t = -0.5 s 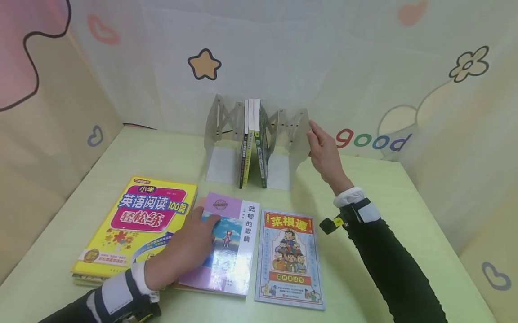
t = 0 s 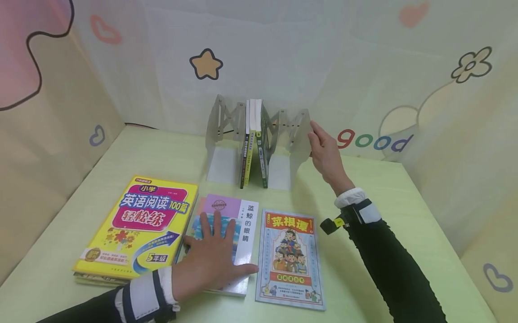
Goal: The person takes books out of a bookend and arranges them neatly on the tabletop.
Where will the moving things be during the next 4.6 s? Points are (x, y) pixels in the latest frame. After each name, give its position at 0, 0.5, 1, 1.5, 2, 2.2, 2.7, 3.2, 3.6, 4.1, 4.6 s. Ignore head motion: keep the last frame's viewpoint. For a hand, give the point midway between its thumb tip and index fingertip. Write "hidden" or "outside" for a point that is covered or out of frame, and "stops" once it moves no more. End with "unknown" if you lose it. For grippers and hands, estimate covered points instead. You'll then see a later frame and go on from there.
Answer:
left hand: (250, 236) (244, 237) (242, 238) (235, 224) (233, 167) (237, 143) (248, 120) (256, 126) (256, 129) (257, 130) (253, 133)

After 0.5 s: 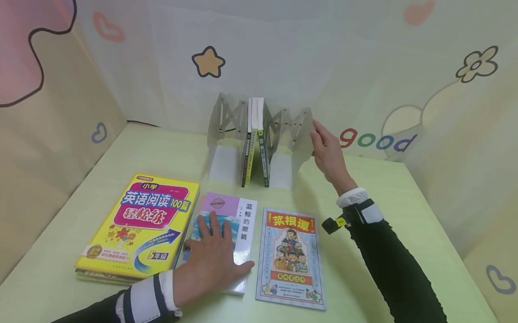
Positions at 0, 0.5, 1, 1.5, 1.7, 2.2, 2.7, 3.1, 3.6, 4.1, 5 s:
left hand: (245, 236) (243, 237) (236, 223) (234, 165) (239, 142) (250, 119) (258, 124) (258, 128) (259, 129) (255, 132) (248, 142)

